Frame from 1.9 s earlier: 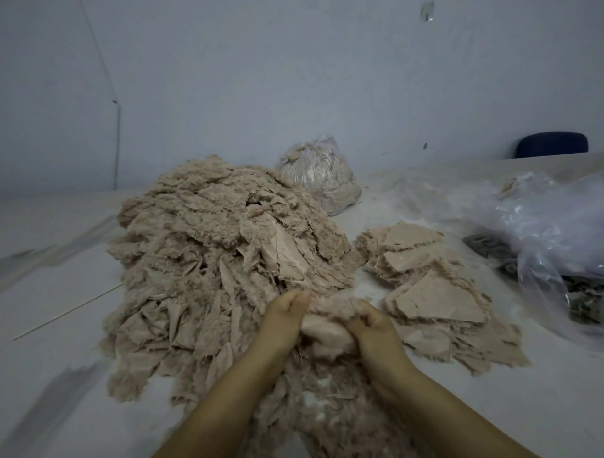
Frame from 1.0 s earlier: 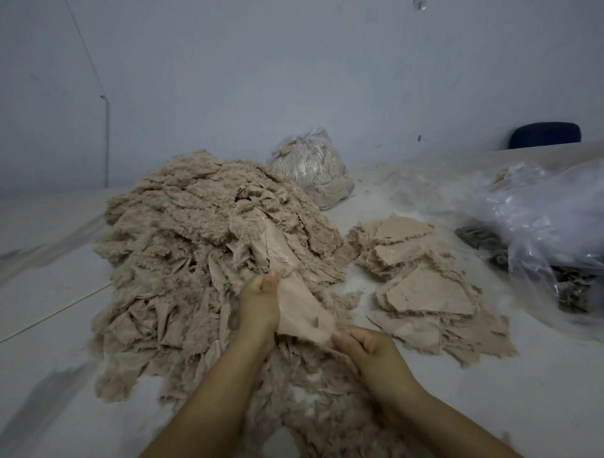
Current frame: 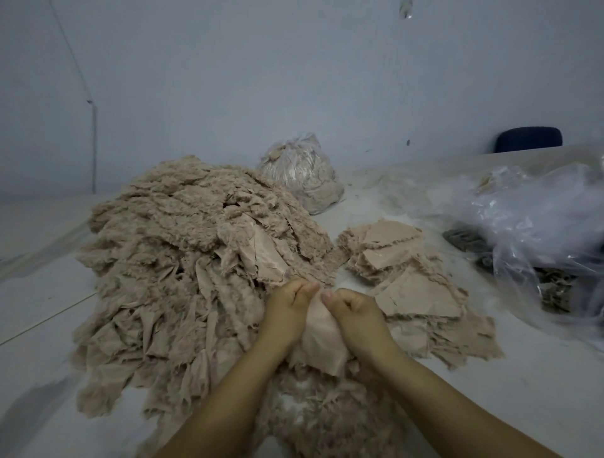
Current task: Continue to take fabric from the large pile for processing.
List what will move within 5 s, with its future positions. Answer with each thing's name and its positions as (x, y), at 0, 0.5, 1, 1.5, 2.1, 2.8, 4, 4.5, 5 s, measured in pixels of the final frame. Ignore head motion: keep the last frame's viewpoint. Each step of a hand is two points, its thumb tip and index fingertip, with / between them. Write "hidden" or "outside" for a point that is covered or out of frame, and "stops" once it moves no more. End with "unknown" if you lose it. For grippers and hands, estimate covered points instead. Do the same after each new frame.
beige fabric piece: (321, 338) (401, 295) (417, 299) stops
beige fabric piece: hidden hidden (293, 348) (318, 339) (320, 326) (306, 335) (332, 344) (328, 338) (339, 314)
left hand: (313, 280)/(319, 299) (256, 334)/(277, 333) (295, 312)/(312, 310) (320, 348)/(279, 352) (278, 300)/(291, 306) (302, 279)/(294, 290) (341, 296)/(338, 296) (318, 279)/(321, 300) (295, 273)/(302, 294)
right hand: (321, 288)/(336, 314) (391, 292)/(390, 289) (301, 311)/(294, 318) (343, 294)/(340, 303) (333, 292)/(340, 295) (323, 287)/(328, 303) (336, 285)/(332, 314) (329, 290)/(331, 312) (356, 265)/(354, 290)

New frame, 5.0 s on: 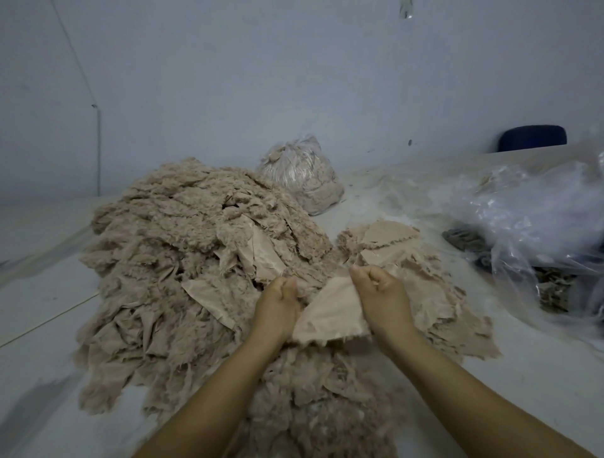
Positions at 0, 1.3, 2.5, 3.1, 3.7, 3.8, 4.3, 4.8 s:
beige fabric piece: (333, 314) (356, 322) (395, 250) (402, 287) (409, 291) stops
beige fabric piece: hidden hidden hidden hidden (326, 307) (325, 316) (356, 324) (355, 344)
left hand: (292, 273)/(298, 294) (331, 317)/(335, 300) (355, 251)/(366, 257) (336, 329)/(338, 319) (305, 305)/(300, 320) (308, 322)/(304, 334) (332, 321)/(340, 310) (333, 302)/(333, 316)
right hand: (352, 265)/(349, 289) (363, 301)/(367, 301) (408, 261)/(412, 255) (408, 290)/(402, 269) (339, 296)/(329, 303) (346, 288)/(341, 303) (360, 305)/(370, 319) (336, 308)/(344, 324)

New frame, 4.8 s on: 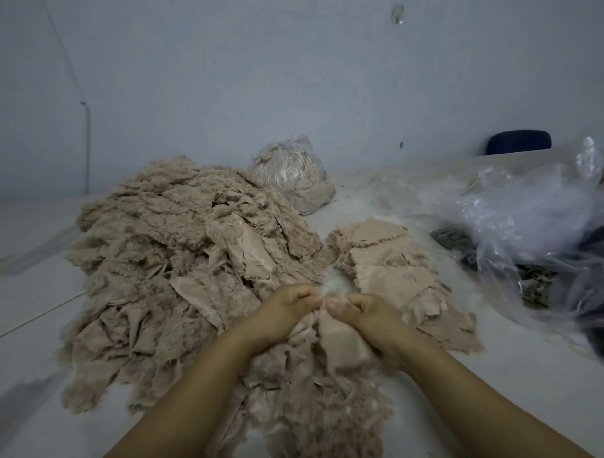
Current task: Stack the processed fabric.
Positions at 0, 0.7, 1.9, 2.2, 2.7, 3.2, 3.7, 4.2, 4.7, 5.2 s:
beige fabric piece: (342, 338) (332, 324) (379, 276) (398, 267) (406, 276) stops
beige fabric piece: hidden hidden hidden hidden (314, 307) (312, 322) (323, 333) (341, 301) (365, 280) (368, 273)
left hand: (321, 298)/(321, 312) (336, 295)/(333, 284) (307, 269)/(302, 290) (294, 334)/(293, 325) (287, 327)/(279, 339) (302, 290)/(312, 307) (308, 293)/(307, 308) (322, 313)/(321, 325) (319, 321)/(322, 327) (331, 283)/(341, 299)
right hand: (324, 304)/(332, 319) (325, 300)/(327, 302) (398, 245)/(402, 248) (373, 275)/(370, 271) (328, 285)/(327, 286) (313, 300)/(325, 284) (316, 299)/(320, 309) (356, 262)/(354, 281) (374, 245)/(375, 260) (373, 239)/(366, 249)

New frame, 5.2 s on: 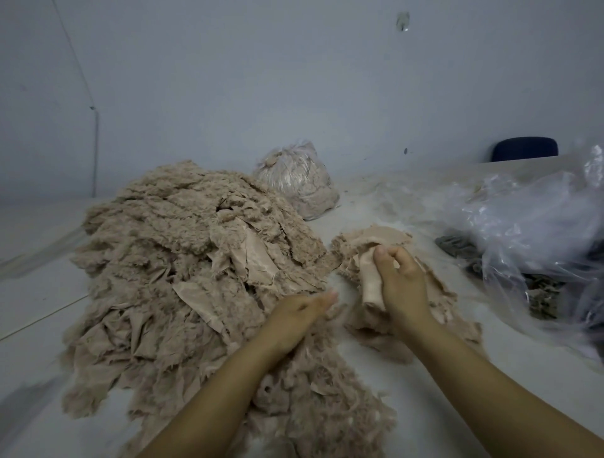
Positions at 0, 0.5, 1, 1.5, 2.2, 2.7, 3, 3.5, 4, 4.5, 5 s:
beige fabric piece: (372, 280) (330, 317) (320, 309) (338, 297) (392, 283) (400, 282) stops
beige fabric piece: hidden hidden hidden hidden hidden (298, 355) (307, 367) (309, 354) (312, 351) (350, 313) (295, 324)
left hand: (335, 290)/(344, 306) (331, 285)/(321, 274) (289, 273)/(303, 284) (298, 271)/(321, 296) (289, 365)/(297, 360) (289, 299)/(293, 317) (310, 301)/(310, 304) (268, 302)/(286, 301) (303, 301)/(306, 321) (313, 329)/(310, 343) (287, 290)/(298, 299)
right hand: (378, 246)/(370, 256) (335, 283)/(336, 292) (348, 277)/(349, 293) (352, 256)/(344, 268) (405, 265)/(404, 264) (301, 330)/(307, 330) (293, 318)/(305, 324) (308, 310)/(300, 305) (306, 302)/(308, 317) (368, 268)/(361, 272) (355, 280)/(343, 301)

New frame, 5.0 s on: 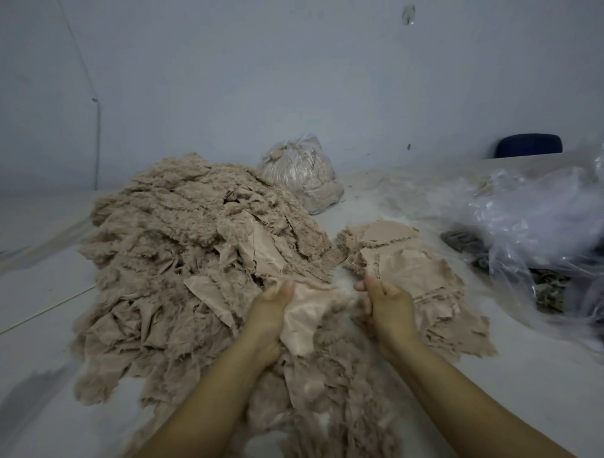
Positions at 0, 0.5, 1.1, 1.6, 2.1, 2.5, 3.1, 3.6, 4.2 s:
beige fabric piece: (305, 314) (303, 312) (316, 327) (405, 268) (414, 268) stops
beige fabric piece: hidden hidden hidden hidden (307, 351) (311, 330) (307, 328) (300, 318) (319, 306)
left hand: (296, 282)/(307, 290) (300, 272)/(307, 283) (325, 274)/(336, 289) (310, 285)/(316, 307) (283, 366)/(293, 324) (307, 343)/(301, 285) (275, 276)/(280, 294) (301, 283)/(308, 292) (290, 269)/(296, 291)
right hand: (363, 273)/(351, 293) (334, 293)/(345, 311) (312, 289)/(324, 292) (405, 241)/(418, 237) (303, 335)/(320, 347) (308, 303)/(309, 323) (320, 310)/(329, 334) (308, 328)/(315, 343) (344, 279)/(333, 282)

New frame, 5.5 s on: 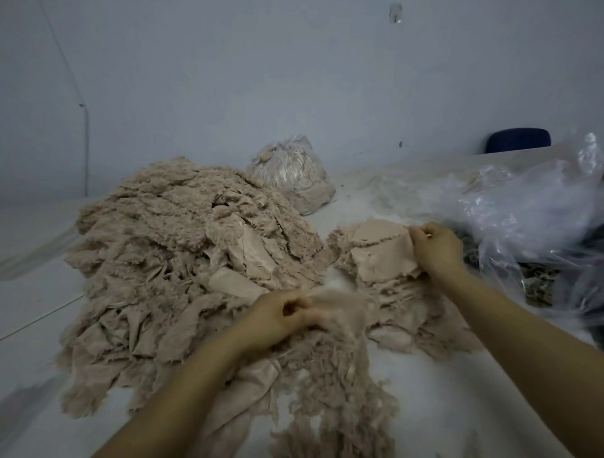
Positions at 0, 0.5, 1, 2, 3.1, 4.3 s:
beige fabric piece: (387, 257) (387, 262) (402, 263) (402, 263) (402, 263) hidden
beige fabric piece: (338, 310) (363, 340) (320, 333) (264, 311) (323, 264) (379, 255)
left hand: (319, 313)/(317, 311) (363, 332)/(356, 346) (323, 316)/(314, 324) (263, 266)/(266, 282) (299, 241)/(299, 257) (293, 280)/(290, 276)
right hand: (412, 224)/(411, 241) (421, 239)/(418, 248) (330, 268)/(332, 276) (268, 284)/(269, 294) (339, 254)/(348, 261) (285, 297)/(293, 291)

